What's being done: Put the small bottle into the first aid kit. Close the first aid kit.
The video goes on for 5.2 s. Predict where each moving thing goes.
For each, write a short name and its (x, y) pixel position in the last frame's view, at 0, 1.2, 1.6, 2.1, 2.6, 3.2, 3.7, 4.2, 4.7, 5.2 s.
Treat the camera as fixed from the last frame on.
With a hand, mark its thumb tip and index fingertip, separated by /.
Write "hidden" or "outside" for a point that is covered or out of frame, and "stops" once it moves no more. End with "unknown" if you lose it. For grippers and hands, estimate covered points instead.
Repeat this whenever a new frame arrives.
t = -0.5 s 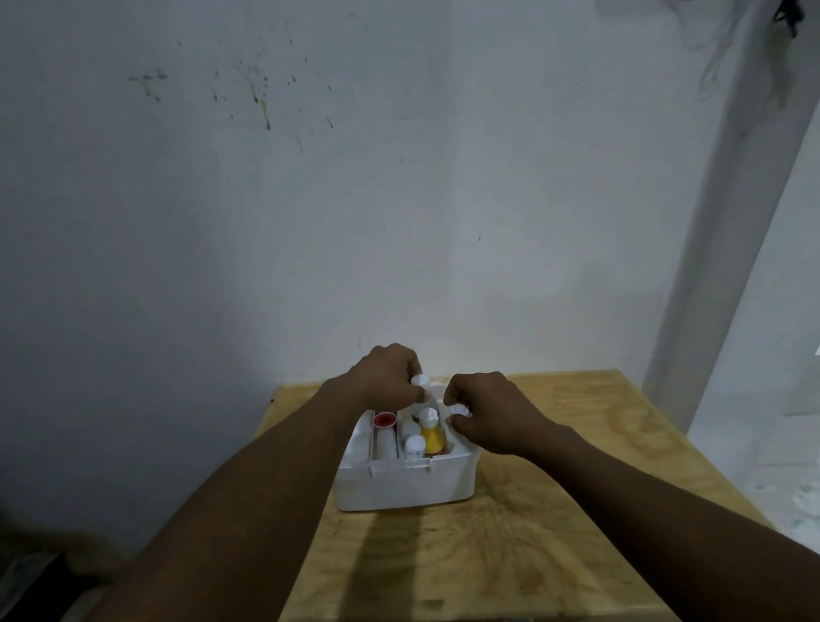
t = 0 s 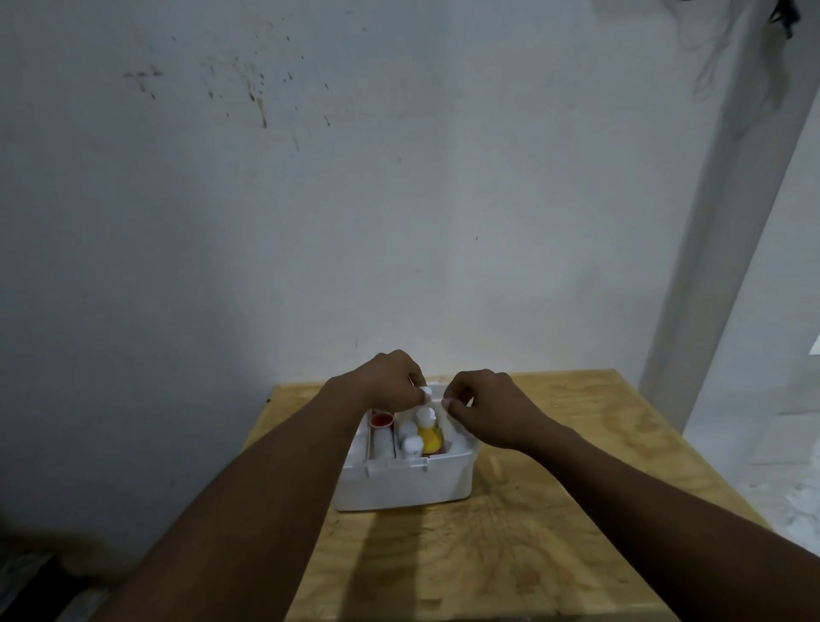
white first aid kit with clear lid and red latch: (402, 459) (402, 449) (421, 449) (420, 444) (419, 444) (419, 448) (467, 432) stops
left hand: (427, 394)/(424, 388) (336, 394)/(332, 410) (368, 362)/(365, 392) (351, 338)/(367, 362) (329, 339)/(357, 371) (384, 374)/(360, 379) (433, 379)/(414, 357) (434, 385)/(420, 361) (430, 390)/(426, 369) (422, 382)/(412, 358)
right hand: (447, 400)/(447, 401) (455, 386)/(457, 395) (484, 389)/(480, 393) (490, 362)/(484, 364) (502, 353)/(489, 367) (445, 405)/(465, 380) (485, 386)/(490, 365) (478, 407)/(487, 373) (473, 460)/(479, 373) (467, 437)/(483, 364)

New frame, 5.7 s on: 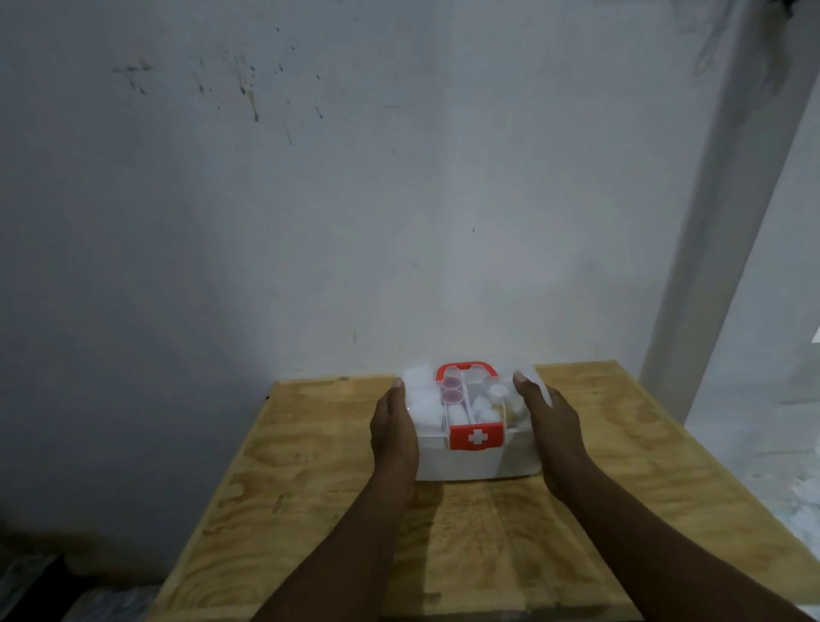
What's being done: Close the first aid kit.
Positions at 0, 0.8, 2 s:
white first aid kit with clear lid and red latch: (473, 425) (514, 424) (489, 364)
left hand: (397, 383)/(410, 392) (484, 391)/(463, 337) (476, 354)/(462, 319)
right hand: (519, 375)/(519, 379) (544, 396)/(570, 339) (501, 356)/(521, 317)

